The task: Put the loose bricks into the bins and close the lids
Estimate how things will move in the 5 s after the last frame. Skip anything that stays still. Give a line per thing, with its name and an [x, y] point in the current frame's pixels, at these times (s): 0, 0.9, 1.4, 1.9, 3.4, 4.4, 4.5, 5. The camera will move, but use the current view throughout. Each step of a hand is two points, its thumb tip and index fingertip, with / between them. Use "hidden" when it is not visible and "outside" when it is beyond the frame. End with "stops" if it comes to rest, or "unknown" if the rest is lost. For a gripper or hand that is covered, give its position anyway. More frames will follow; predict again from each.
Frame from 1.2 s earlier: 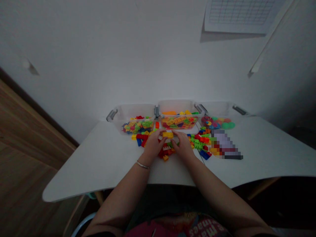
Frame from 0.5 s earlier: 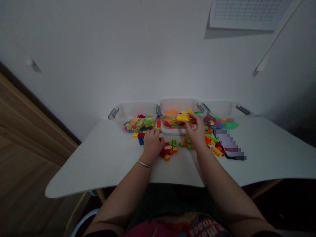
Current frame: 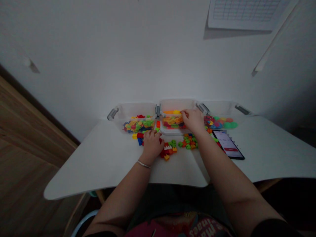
long orange brick: hidden [160, 148] [160, 148] hidden [169, 140] [186, 108] [183, 113] [184, 112]
left hand: [162, 140]/[161, 135] [146, 132]/[144, 129] [152, 134]/[151, 133] unknown
right hand: [183, 113]/[182, 113] [165, 148]/[164, 136] [169, 148]/[167, 138] [160, 159]/[157, 151] [174, 139]/[174, 137] [191, 110]/[190, 108] [189, 112]/[187, 112] [190, 114]/[188, 109]

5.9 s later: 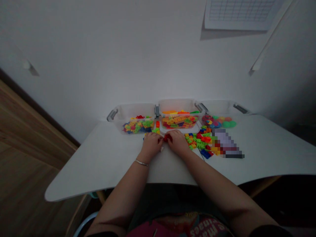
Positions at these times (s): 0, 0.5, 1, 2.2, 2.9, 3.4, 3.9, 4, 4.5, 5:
red brick: [167, 136] [172, 134] [194, 110] hidden hidden hidden hidden hidden hidden hidden
red brick: [166, 141] [166, 141] [166, 141] [167, 140] [170, 139] [171, 139] [199, 105] [197, 109] hidden hidden
right hand: [169, 139]/[166, 136] [172, 137]/[169, 130] [193, 112]/[193, 109] [168, 139]/[166, 137] [167, 144]/[167, 143] [169, 140]/[167, 135] [196, 105]/[195, 105] [193, 107]/[193, 108] [192, 111]/[190, 110] [167, 138]/[164, 134]

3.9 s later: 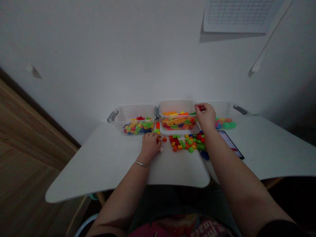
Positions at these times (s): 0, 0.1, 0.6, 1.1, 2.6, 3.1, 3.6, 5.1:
small orange brick: [164, 140] [164, 140] [164, 140] [167, 140] [200, 108] hidden hidden hidden
long orange brick: [158, 125] [158, 125] [158, 125] [158, 125] [158, 125] [158, 125] [158, 125] [164, 137]
left hand: [159, 140]/[161, 138] [159, 140]/[161, 138] [160, 141]/[161, 138] [161, 140]/[161, 137] [160, 138]/[159, 134] [161, 137]/[161, 134] [157, 134]/[158, 138] [158, 137]/[161, 138]
right hand: [197, 107]/[196, 107] [194, 109]/[194, 110] [193, 113]/[191, 112] [168, 140]/[166, 136] [200, 109]/[199, 103] [199, 112]/[197, 112] [164, 136]/[160, 132] [165, 144]/[161, 142]

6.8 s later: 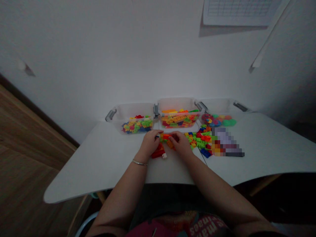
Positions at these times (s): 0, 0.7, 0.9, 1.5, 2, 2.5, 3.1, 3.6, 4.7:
long orange brick: [167, 136] [188, 113] [186, 114] [186, 114] [186, 114] [186, 114] hidden hidden hidden
long white brick: [179, 138] [179, 138] [179, 138] [179, 138] [180, 135] [177, 135] [189, 109] [173, 115] [173, 115]
right hand: [170, 137]/[169, 136] [192, 112]/[188, 110] [191, 113]/[189, 115] [181, 136]/[180, 136] [180, 137]/[180, 135] [178, 137]/[179, 134] [190, 112]/[192, 109] [187, 115]/[185, 112] [176, 137]/[175, 133]

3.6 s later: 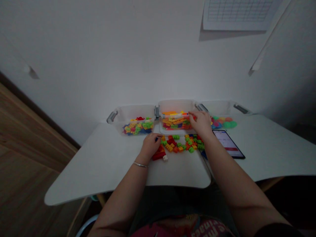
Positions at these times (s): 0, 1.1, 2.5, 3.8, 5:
green brick: [176, 138] [178, 136] [188, 114] hidden hidden
right hand: [190, 116]/[188, 113] [179, 138]/[178, 134] [190, 116]/[188, 113] [177, 137]/[173, 135] [175, 137]/[175, 135]

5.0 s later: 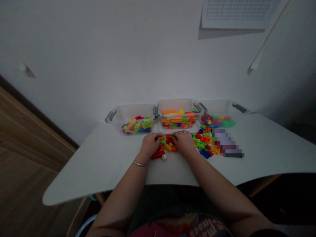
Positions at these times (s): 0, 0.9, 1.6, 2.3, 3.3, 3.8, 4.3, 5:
green brick: hidden hidden hidden hidden [179, 135] [191, 114] [180, 113] hidden
right hand: [172, 138]/[172, 136] [185, 114]/[184, 110] [180, 114]/[180, 116] [178, 134]/[177, 133] [180, 137]/[180, 136] [188, 115]/[189, 112] [180, 112]/[180, 115] [196, 116]/[191, 115]

